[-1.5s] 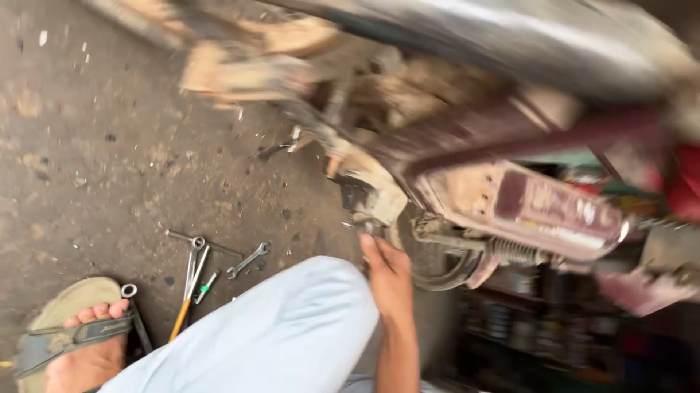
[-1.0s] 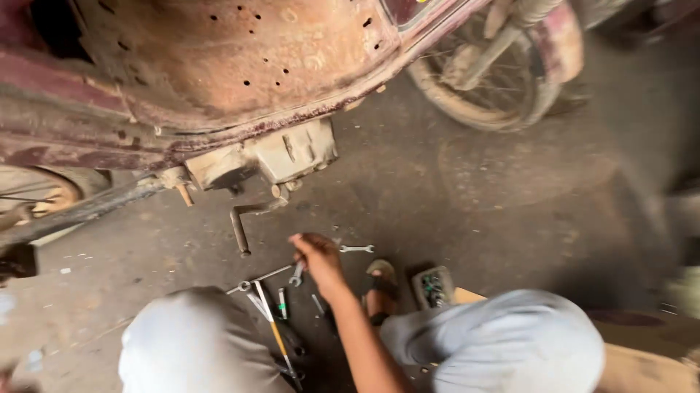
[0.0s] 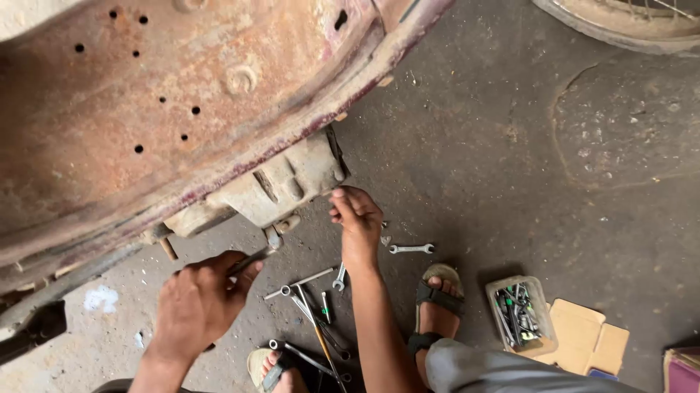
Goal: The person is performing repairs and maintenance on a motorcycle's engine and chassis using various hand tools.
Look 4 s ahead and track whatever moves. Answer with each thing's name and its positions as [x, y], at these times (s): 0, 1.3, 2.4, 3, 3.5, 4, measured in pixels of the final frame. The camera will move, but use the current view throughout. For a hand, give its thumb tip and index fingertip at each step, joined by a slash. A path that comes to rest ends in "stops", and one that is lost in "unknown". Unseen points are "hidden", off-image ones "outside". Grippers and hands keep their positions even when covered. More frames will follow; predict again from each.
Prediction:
left hand: [252, 265]/[239, 260] [252, 277]/[229, 265] [253, 280]/[227, 272] [253, 279]/[228, 272] [264, 284]/[233, 272] [236, 328]/[194, 300]
right hand: [337, 190]/[333, 192] [335, 191]/[332, 184] [347, 184]/[350, 177] [356, 197]/[356, 191] [401, 223]/[400, 218] [349, 308]/[351, 306]

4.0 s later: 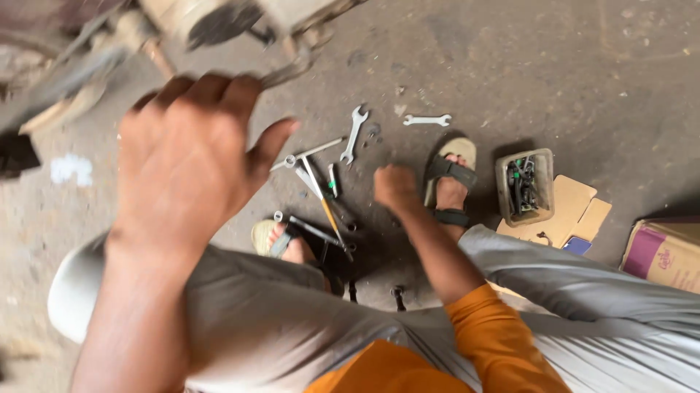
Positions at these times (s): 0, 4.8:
right hand: [380, 191]/[382, 190] [514, 213]/[518, 202]

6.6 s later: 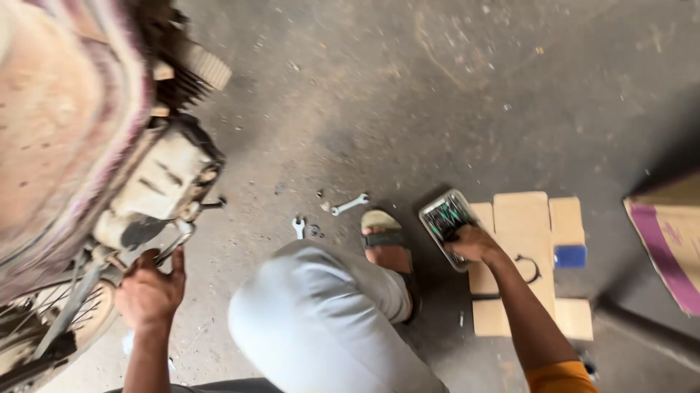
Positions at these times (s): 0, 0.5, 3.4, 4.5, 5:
clear plastic tub of bits and bolts: [452, 227] [463, 222] [471, 200] stops
left hand: [175, 249]/[152, 258] [183, 215]/[159, 229] [304, 202]/[286, 202] [232, 268]/[224, 275] [243, 283]/[211, 279]
right hand: [445, 244]/[455, 240] [452, 228]/[463, 240] [488, 311]/[487, 313] [585, 177]/[571, 189] [319, 206]/[330, 227]

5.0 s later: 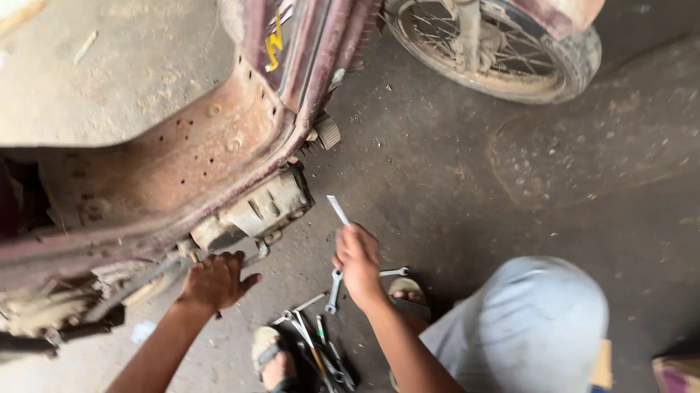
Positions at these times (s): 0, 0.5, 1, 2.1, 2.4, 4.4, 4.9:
T-handle socket wrench with yellow grip: [313, 349] [313, 349] [313, 349] [313, 349] [313, 349] [313, 326] [355, 308]
long steel bolt: [339, 212] [303, 184] [304, 178] [305, 177] [306, 163] hidden [313, 181]
left hand: [259, 275]/[231, 264] [253, 321]/[242, 298] [241, 329]/[231, 307] [267, 331]/[261, 310] [283, 252]/[276, 227] [328, 187]/[320, 131] [315, 189]/[305, 139]
right hand: [354, 231]/[355, 249] [310, 192]/[313, 202] [306, 188]/[313, 198] [308, 185]/[311, 189] [312, 179]/[315, 179] [304, 326]/[312, 333] [351, 294]/[349, 306]

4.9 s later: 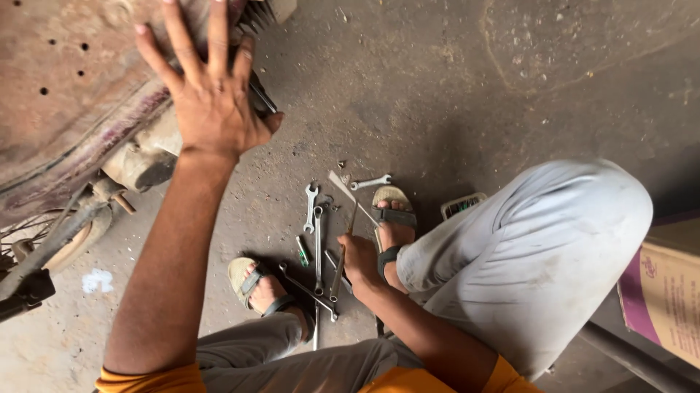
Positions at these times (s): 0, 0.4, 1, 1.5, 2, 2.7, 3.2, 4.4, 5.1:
T-handle socket wrench with yellow grip: [345, 249] [340, 172] [336, 139] [336, 129] [332, 129] [334, 121] [337, 117] [342, 118] [408, 51]
left hand: [274, 117]/[245, 40] [271, 116]/[235, 60] [278, 128]/[239, 80] [292, 139]/[289, 119] [320, 135]/[317, 121] [319, 138]/[320, 130] [319, 139]/[319, 132] [318, 142]/[317, 134] [303, 134]/[298, 128]
right hand: [340, 236]/[340, 250] [340, 166]/[329, 172] [330, 145]/[325, 146] [324, 137]/[322, 135] [325, 140]/[323, 137] [324, 132]/[323, 129] [328, 129]/[325, 125] [335, 126]/[331, 123] [363, 74]/[366, 68]

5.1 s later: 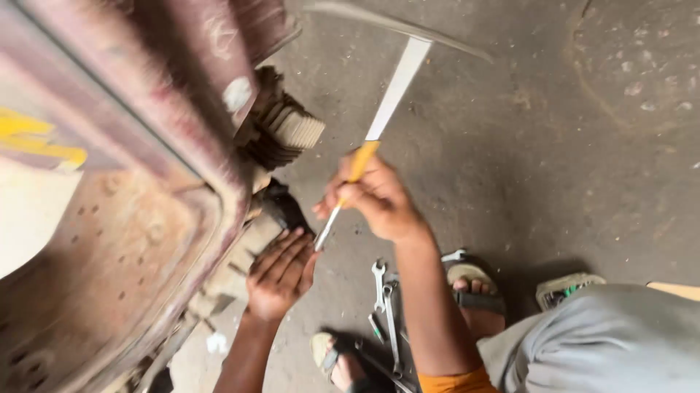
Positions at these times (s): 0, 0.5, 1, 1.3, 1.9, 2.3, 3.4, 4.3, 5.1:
T-handle socket wrench with yellow grip: [363, 159] [442, 152] [468, 209] stops
long steel bolt: hidden hidden [288, 231] [281, 238] [276, 230] [273, 225] [275, 225] [283, 225] [272, 227]
left hand: [310, 234]/[303, 229] [304, 244]/[293, 240] [305, 256]/[287, 234] [311, 255]/[301, 253] [318, 215]/[322, 229] [314, 222]/[318, 240] [291, 242]/[316, 241] [305, 234]/[329, 239] [308, 233]/[303, 239]
right hand: [331, 184]/[334, 175] [426, 148]/[427, 146] [321, 232]/[322, 220] [319, 233]/[312, 222] [313, 193]/[309, 183] [326, 185]/[322, 185] [334, 202]/[334, 214] [318, 226]/[319, 220] [338, 196]/[338, 201]

